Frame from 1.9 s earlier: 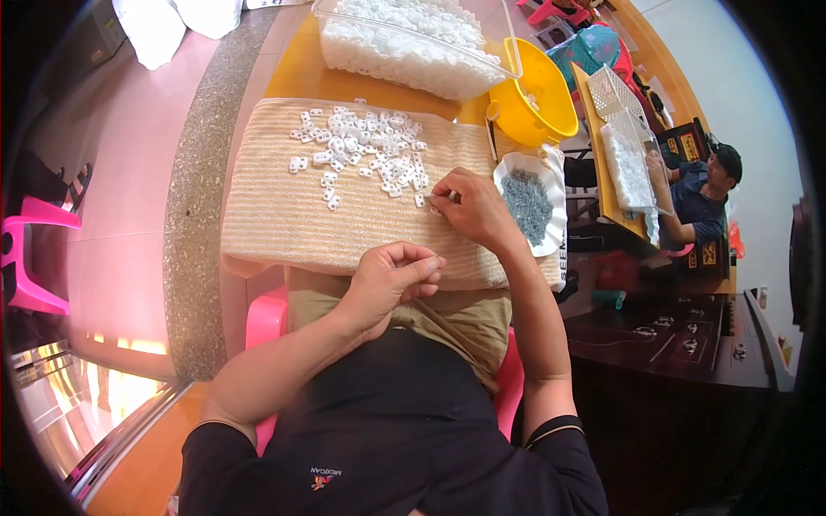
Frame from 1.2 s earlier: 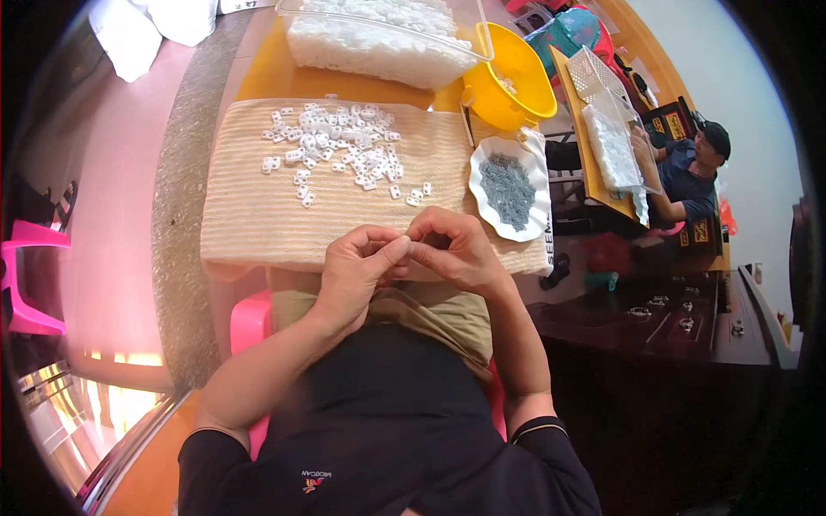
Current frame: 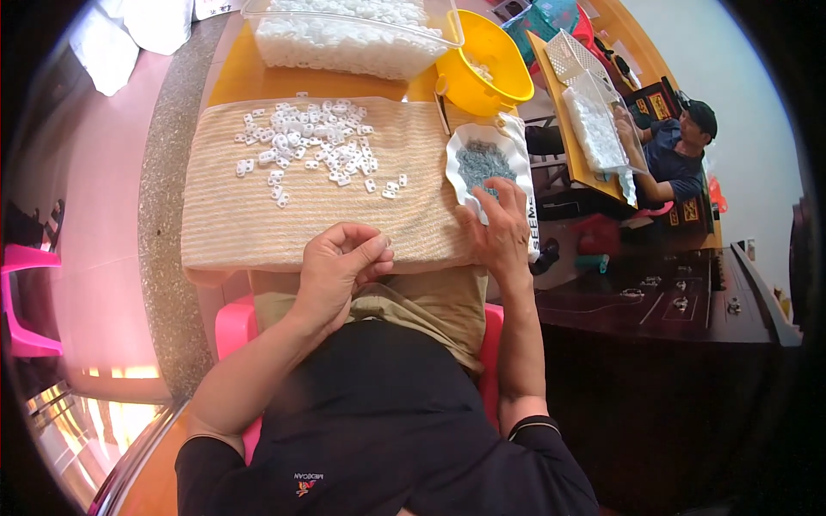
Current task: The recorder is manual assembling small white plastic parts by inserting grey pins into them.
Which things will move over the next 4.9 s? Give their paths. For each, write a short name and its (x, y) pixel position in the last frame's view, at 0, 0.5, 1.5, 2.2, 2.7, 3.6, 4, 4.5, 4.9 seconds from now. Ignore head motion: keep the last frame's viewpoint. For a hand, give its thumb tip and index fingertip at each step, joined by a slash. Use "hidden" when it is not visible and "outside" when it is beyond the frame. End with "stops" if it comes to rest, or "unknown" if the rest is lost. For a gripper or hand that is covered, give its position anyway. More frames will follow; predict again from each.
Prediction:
small grey metal pin: hidden hidden hidden hidden (416, 235) (401, 249) stops
right hand: (469, 208)/(480, 191) (464, 211)/(474, 196) (468, 207)/(467, 203) (489, 198)/(491, 194) (429, 237)/(430, 232) (405, 259)/(405, 252) (407, 259)/(404, 252) (412, 248)/(407, 246) (409, 251)/(405, 250)

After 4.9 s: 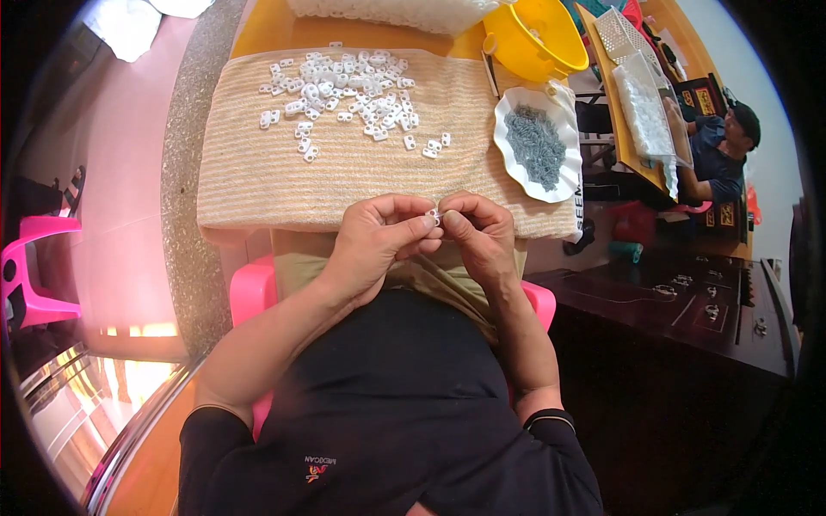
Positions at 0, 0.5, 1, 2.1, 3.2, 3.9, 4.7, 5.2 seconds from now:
small white plastic insert: (434, 215) (432, 218) (431, 216) (430, 216) (415, 187) stops
small grey metal pin: (438, 210) (436, 214) (435, 216) (435, 213) hidden hidden (420, 181) (419, 180)
left hand: (428, 217)/(432, 209) (428, 216)/(430, 211) (428, 219)/(429, 210) (427, 218)/(431, 209) (408, 191)/(410, 178) stops
right hand: (448, 217)/(444, 215) (442, 219)/(439, 217) (444, 217)/(437, 214) (442, 215)/(436, 216) (377, 86)/(377, 70) (368, 90)/(368, 81) (383, 91)/(376, 87) (411, 115)/(410, 104)

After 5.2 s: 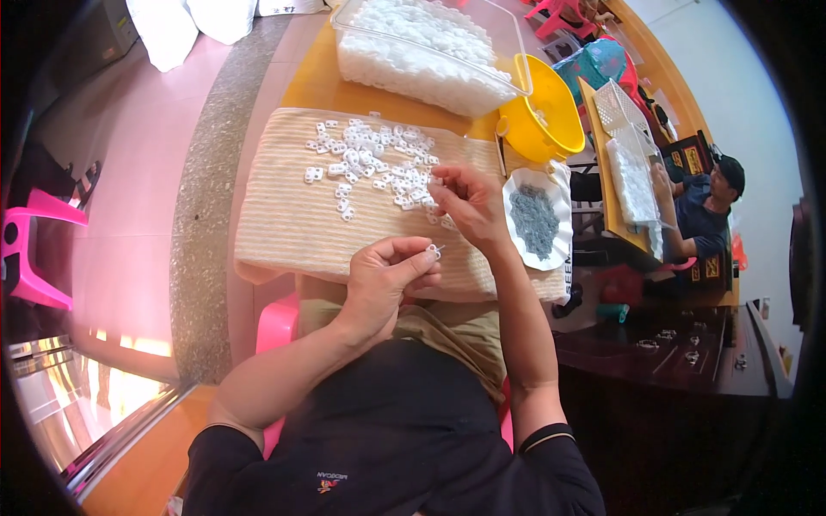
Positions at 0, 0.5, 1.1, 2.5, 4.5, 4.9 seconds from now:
white plastic housing with holes: (436, 182) (447, 211) (454, 228) (448, 247) (447, 251) (444, 254)
right hand: (435, 190)/(434, 179) (446, 221)/(445, 201) (454, 239)/(449, 222) (451, 258)/(443, 235) (450, 261)/(442, 238) (447, 264)/(440, 243)

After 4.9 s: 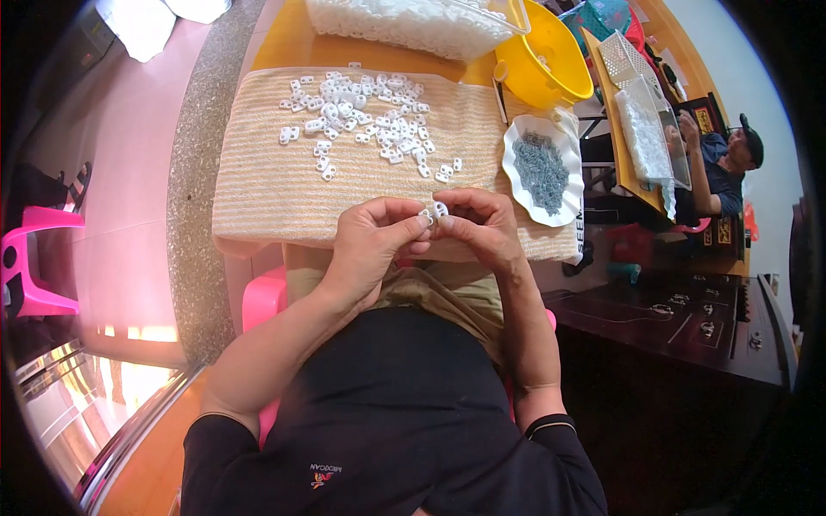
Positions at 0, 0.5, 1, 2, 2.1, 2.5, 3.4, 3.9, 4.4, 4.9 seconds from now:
small white plastic insert: (426, 217) (428, 218) (429, 218) (439, 224) (438, 229) (449, 225) hidden hidden hidden hidden
white plastic housing with holes: (440, 210) (437, 214) (437, 215) (444, 225) (442, 229) (452, 225) hidden hidden hidden hidden
left hand: (424, 218)/(424, 211) (424, 220)/(425, 213) (426, 222)/(428, 214) (435, 228)/(428, 228) (434, 230)/(427, 229) (435, 225)/(432, 227) (431, 217)/(433, 219) (435, 220)/(435, 220) (414, 199)/(417, 202) (422, 207)/(427, 208)
right hand: (444, 221)/(435, 198) (442, 227)/(431, 202) (442, 227)/(431, 204) (447, 246)/(436, 217) (444, 246)/(433, 217) (446, 240)/(444, 221) (444, 122)/(442, 108) (429, 114)/(430, 109) (433, 184)/(431, 175) (437, 219)/(429, 202)

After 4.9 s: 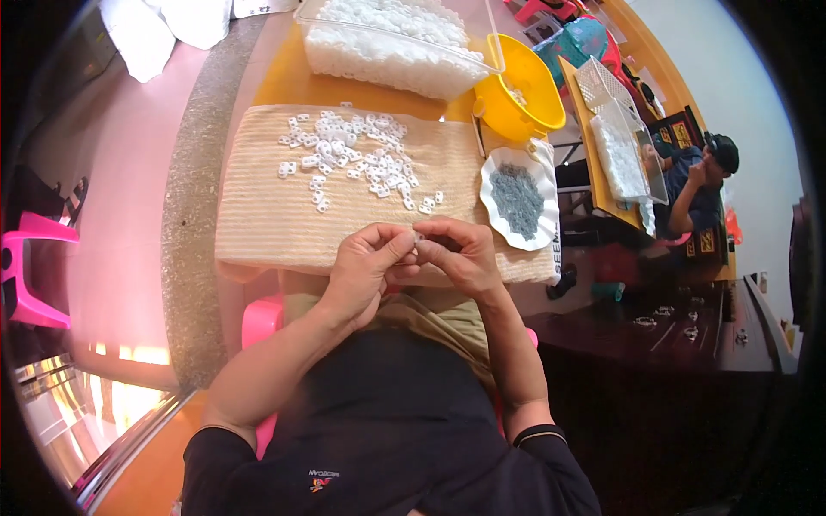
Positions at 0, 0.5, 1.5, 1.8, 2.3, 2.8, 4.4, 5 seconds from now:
small white plastic insert: (417, 237) (415, 241) (413, 254) (415, 255) (415, 256) (419, 253) (423, 258) (423, 258)
left hand: (406, 235)/(410, 237) (405, 237)/(411, 243) (407, 245)/(407, 248) (408, 247)/(408, 251) (407, 248)/(409, 251) (412, 253)/(414, 246) (419, 258)/(419, 252) (419, 259)/(420, 252)
right hand: (420, 246)/(413, 232) (415, 252)/(419, 240) (491, 232)/(502, 220) (491, 230)/(501, 220) (492, 229)/(495, 223) (446, 254)/(445, 244) (433, 262)/(430, 259) (432, 262)/(430, 259)

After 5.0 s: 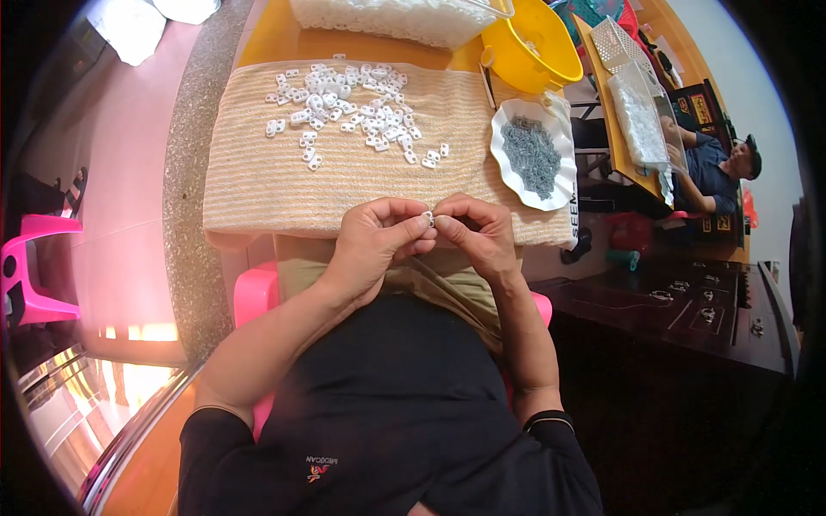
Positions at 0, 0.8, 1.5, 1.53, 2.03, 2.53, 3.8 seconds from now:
small white plastic insert: (429, 218) (427, 215) (425, 210) (426, 210) (417, 202) (419, 205) (410, 196)
small grey metal pin: (432, 217) (429, 211) (430, 206) (432, 206) hidden hidden (417, 193)
left hand: (424, 218)/(425, 211) (422, 216)/(422, 210) (418, 210)/(419, 203) (418, 211)/(419, 203) (411, 204)/(410, 199) (415, 205)/(415, 201) (404, 198)/(404, 191)
right hand: (439, 222)/(436, 219) (434, 218)/(427, 218) (443, 210)/(434, 202) (443, 209)/(434, 202) (424, 108)/(425, 102) (389, 75)/(387, 68) (450, 157)/(440, 146)

